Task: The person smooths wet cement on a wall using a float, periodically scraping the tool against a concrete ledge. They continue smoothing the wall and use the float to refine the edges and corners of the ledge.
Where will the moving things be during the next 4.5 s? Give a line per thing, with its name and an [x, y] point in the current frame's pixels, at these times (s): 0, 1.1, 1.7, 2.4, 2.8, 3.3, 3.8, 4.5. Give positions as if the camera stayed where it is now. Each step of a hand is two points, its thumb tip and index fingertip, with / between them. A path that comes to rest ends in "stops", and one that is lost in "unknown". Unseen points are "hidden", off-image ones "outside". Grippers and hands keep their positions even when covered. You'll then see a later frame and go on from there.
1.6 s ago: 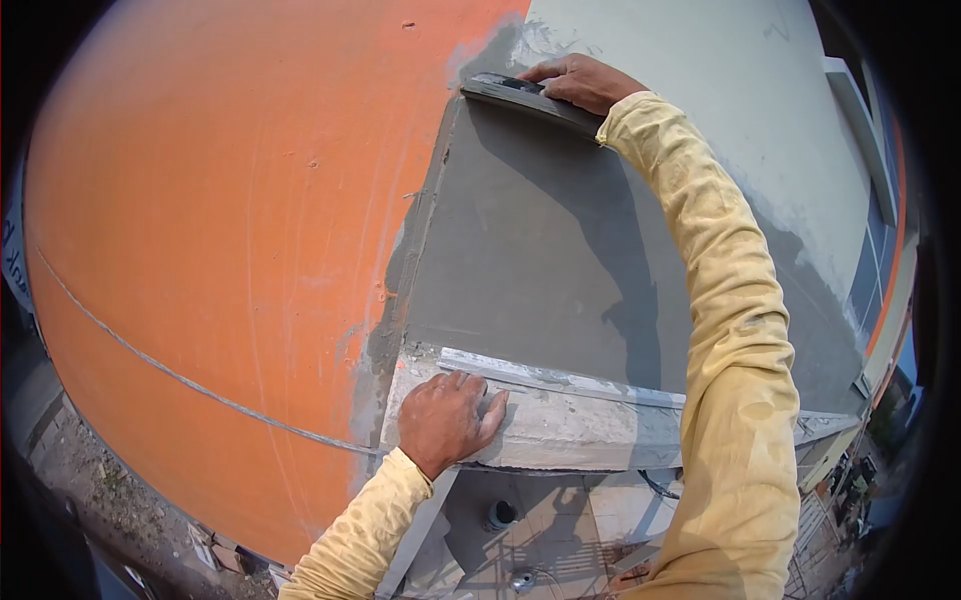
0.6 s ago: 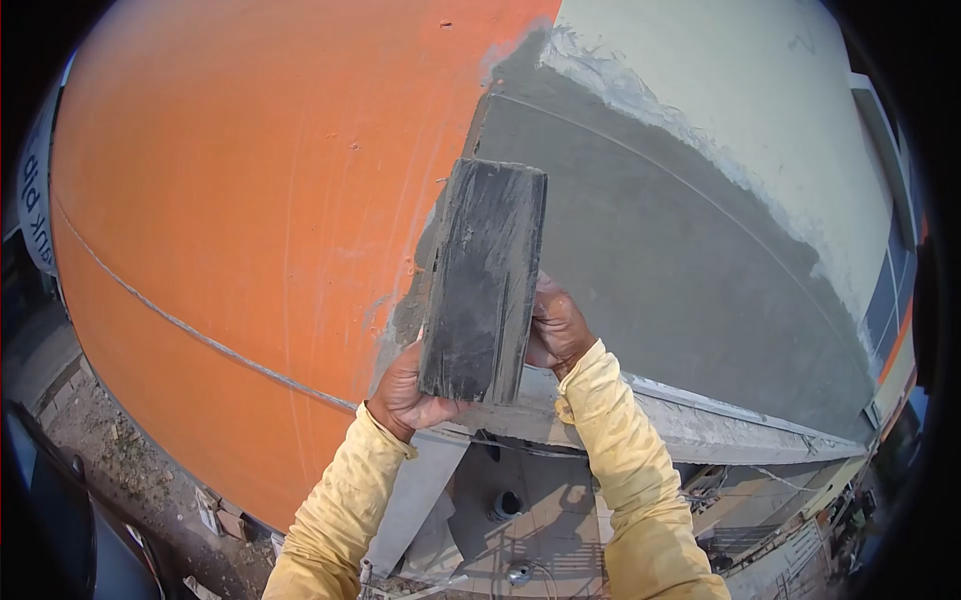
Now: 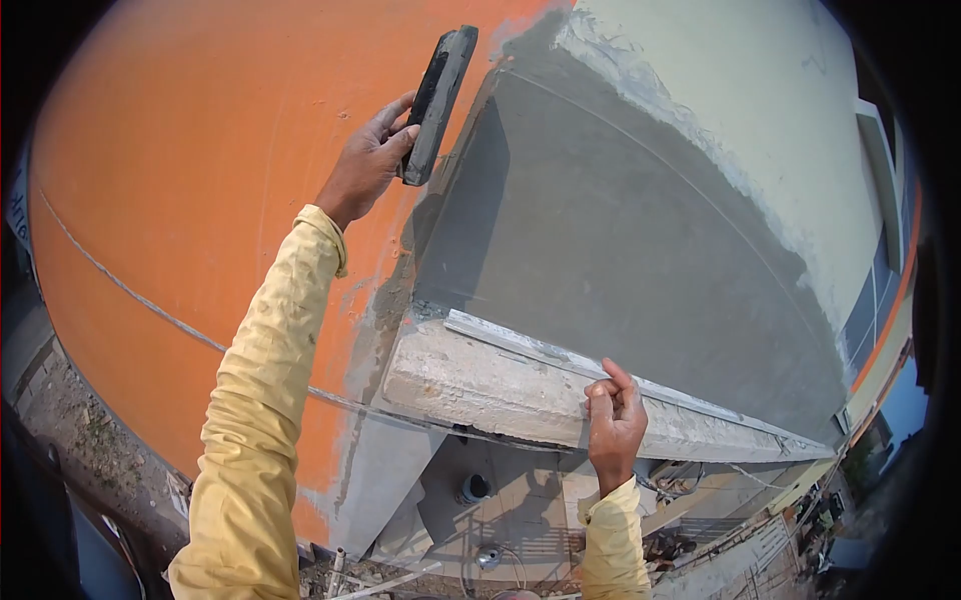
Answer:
black rectangular plastering float: [438, 102] [422, 230] [463, 102] [408, 257] [385, 325] [366, 299] [473, 108] [404, 294]
left hand: [416, 127]/[415, 103] [405, 252]/[407, 216] [441, 126]/[439, 97] [394, 280]/[392, 246] [371, 348]/[372, 317] [353, 324]/[349, 291] [449, 125]/[449, 100] [380, 317]/[383, 284]
right hand: [595, 392]/[602, 366] [595, 405]/[592, 395] [598, 405]/[594, 396] [592, 406]/[589, 397] [589, 405]/[586, 398] [602, 403]/[600, 395] stops

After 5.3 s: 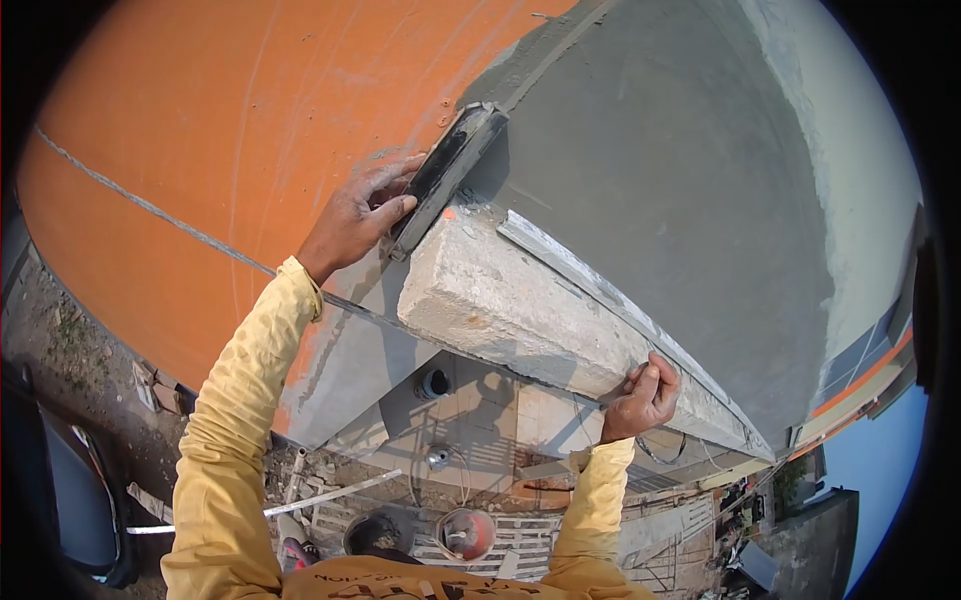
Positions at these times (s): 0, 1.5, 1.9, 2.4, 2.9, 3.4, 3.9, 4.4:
black rectangular plastering float: [447, 175] [523, 81] [485, 119] [479, 125] [389, 212] [515, 82] [402, 207] [452, 348]
left hand: [409, 202]/[421, 161] [499, 109]/[497, 65] [461, 146]/[460, 101] [451, 152]/[452, 109] [372, 237]/[371, 196] [492, 109]/[489, 67] [372, 231]/[377, 191] [426, 443]/[435, 328]
right hand: [657, 369]/[654, 359] [644, 376]/[643, 365] [642, 379]/[641, 369] [646, 377]/[645, 366] [644, 375]/[644, 364] [642, 379]/[645, 368] [641, 377]/[645, 366] [615, 358]/[600, 354]

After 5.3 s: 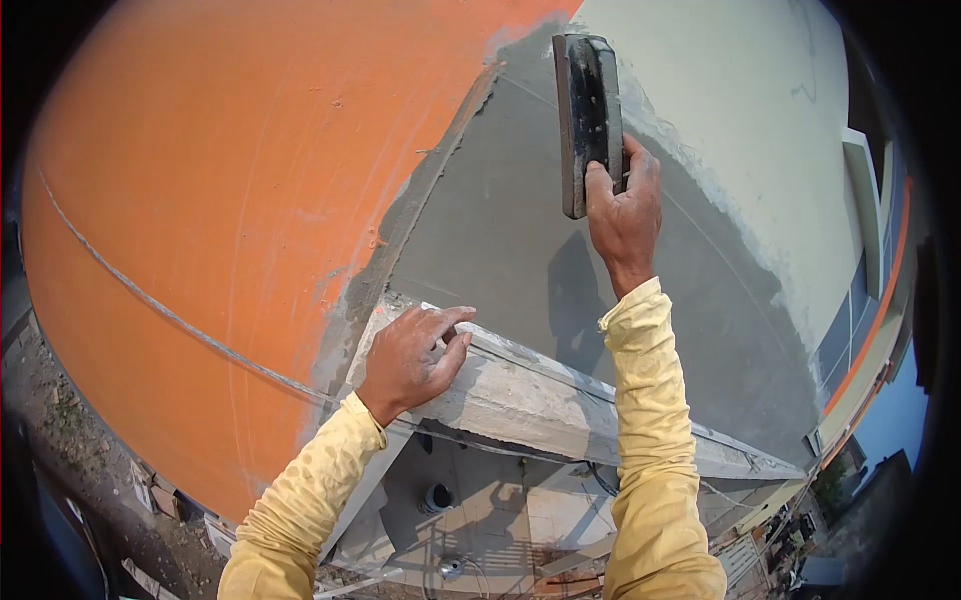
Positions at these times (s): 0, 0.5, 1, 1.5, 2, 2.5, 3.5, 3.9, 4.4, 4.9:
black rectangular plastering float: [589, 124] [520, 72] [553, 198] [500, 92] [513, 120] [509, 251] [433, 208] [471, 226] [472, 272] [409, 263]
left hand: [461, 343]/[464, 308] [463, 347]/[458, 336] [474, 356]/[456, 340] [467, 353]/[454, 339] [472, 356]/[455, 340] [476, 354]/[456, 341] [470, 355]/[450, 344] [477, 355]/[455, 343] [472, 353]/[448, 350] [470, 355]/[445, 352]
right hand: [597, 165]/[622, 140] [536, 97]/[554, 70] [580, 233]/[586, 199] [534, 120]/[531, 81] [554, 159]/[544, 114] [556, 259]/[522, 232] [475, 215]/[444, 190] [523, 239]/[489, 212] [514, 267]/[479, 254] [450, 262]/[420, 249]

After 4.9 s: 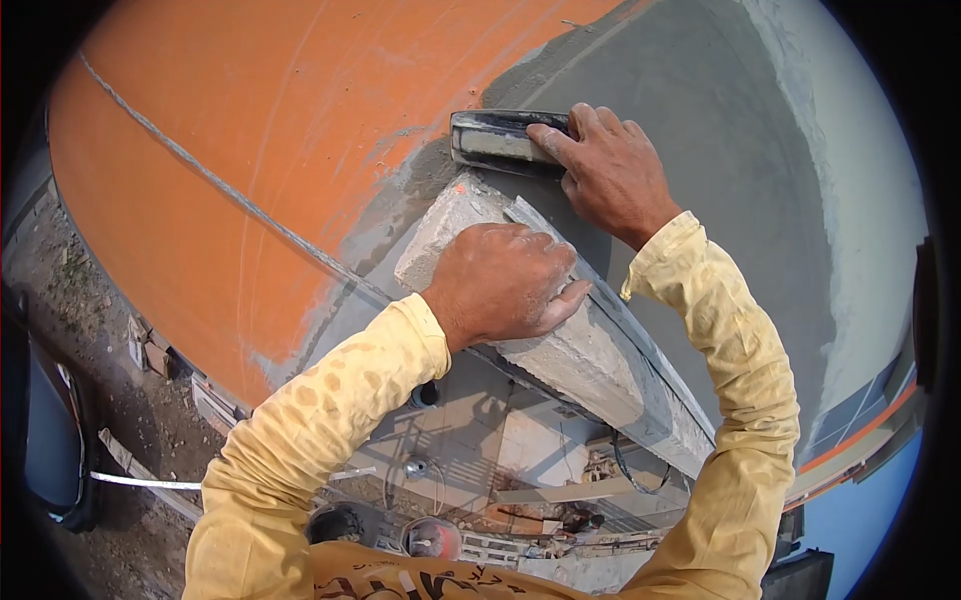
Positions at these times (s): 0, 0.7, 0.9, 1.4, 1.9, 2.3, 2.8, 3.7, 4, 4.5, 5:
black rectangular plastering float: [521, 144] [705, 421] [682, 421] [664, 492] [587, 516] [507, 435] [475, 37] [616, 21] [559, 62] [494, 118] [388, 215]
left hand: [576, 287]/[542, 272] [580, 274]/[558, 263] [572, 266]/[553, 256] [562, 254]/[537, 244] [580, 280]/[574, 264] [478, 458]/[500, 429] [459, 26]/[469, 33] [618, 14]/[611, 29] [554, 59]/[554, 68] [485, 116]/[494, 115] [376, 221]/[389, 211]
right hand: [575, 161]/[541, 131] [685, 458]/[720, 430] [664, 462]/[690, 435] [649, 521]/[679, 503] [587, 535]/[600, 509] [540, 504]/[512, 478] [617, 366]/[615, 349] [625, 361]/[628, 348] stops

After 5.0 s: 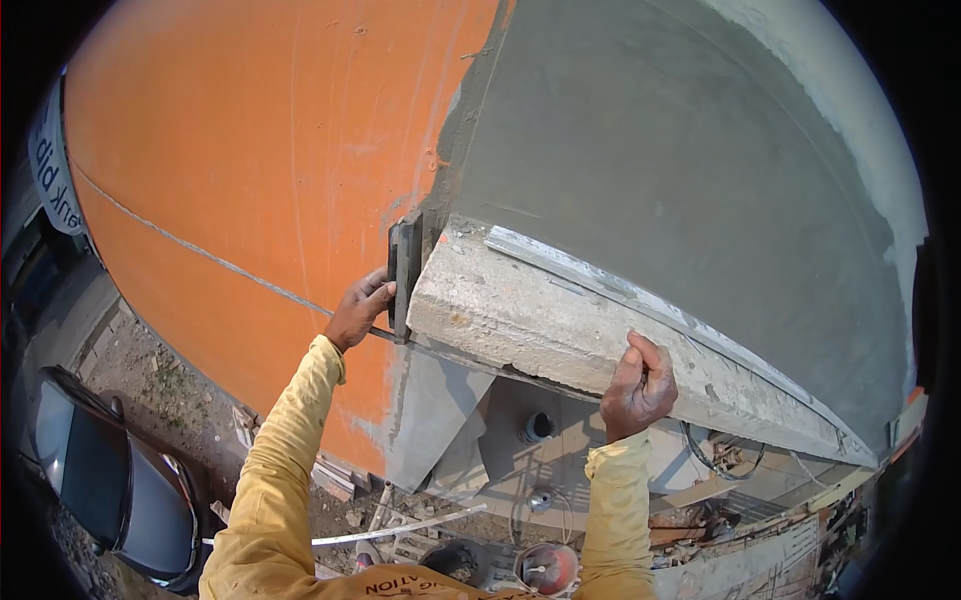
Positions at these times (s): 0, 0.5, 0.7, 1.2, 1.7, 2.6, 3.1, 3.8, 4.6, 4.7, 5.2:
black rectangular plastering float: [404, 276] [451, 159] [519, 121] [666, 77] [605, 31] outside [491, 12] [565, 285] outside outside outside
left hand: [393, 284]/[407, 272] [445, 161]/[423, 152] [528, 125]/[479, 101] [665, 87]/[618, 31] [623, 45]/outside outside [478, 3]/outside [475, 316]/[546, 237] [536, 323]/[540, 305] [535, 325]/[538, 307] [530, 333]/[539, 308]
right hand: [632, 350]/[631, 335] [624, 349]/[625, 340] [624, 353]/[627, 344] [622, 356]/[629, 348] [619, 357]/[626, 349] [620, 354]/[619, 345] [624, 343]/[625, 334] [580, 279]/[554, 252] outside outside outside

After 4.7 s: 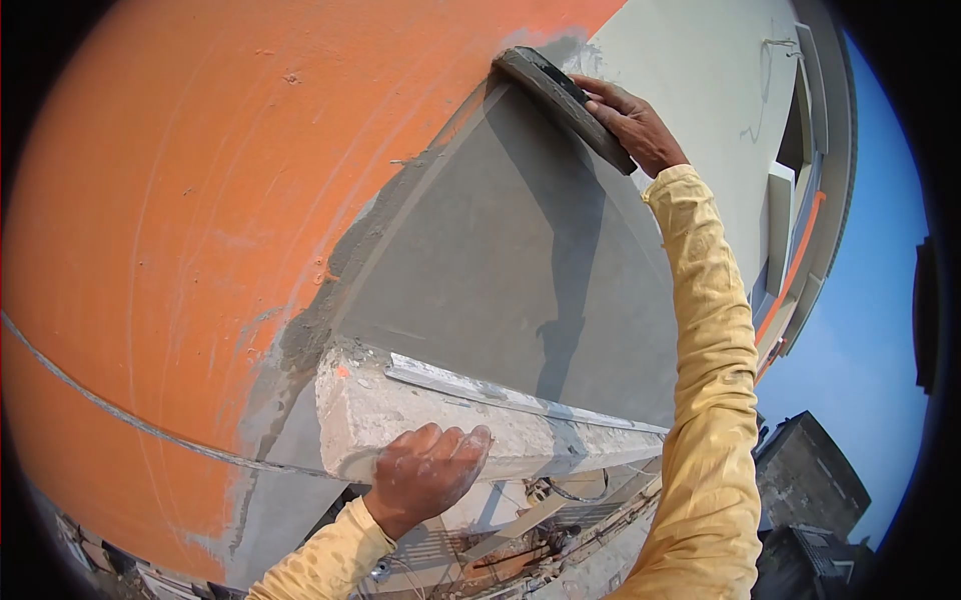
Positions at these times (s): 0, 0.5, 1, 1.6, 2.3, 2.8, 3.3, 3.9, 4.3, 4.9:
black rectangular plastering float: [565, 106] [590, 134] [572, 100] [585, 101] [570, 127] [560, 135] [596, 112] [597, 132] [590, 136] [565, 337]
left hand: [469, 449]/[477, 435] [467, 456]/[480, 436] [470, 456]/[479, 437] [474, 453]/[482, 437] [483, 449]/[478, 441] [483, 448]/[475, 442] [477, 455]/[480, 440] [476, 455]/[477, 442] [482, 446]/[476, 443] [453, 415]/[443, 383]
right hand: [588, 106]/[571, 83] [606, 133]/[590, 115] [592, 93]/[572, 78] [606, 94]/[586, 80] [591, 154]/[605, 113] [573, 160]/[585, 118] [621, 120]/[606, 89] [614, 128]/[593, 116] [614, 163]/[616, 121] [590, 362]/[567, 313]

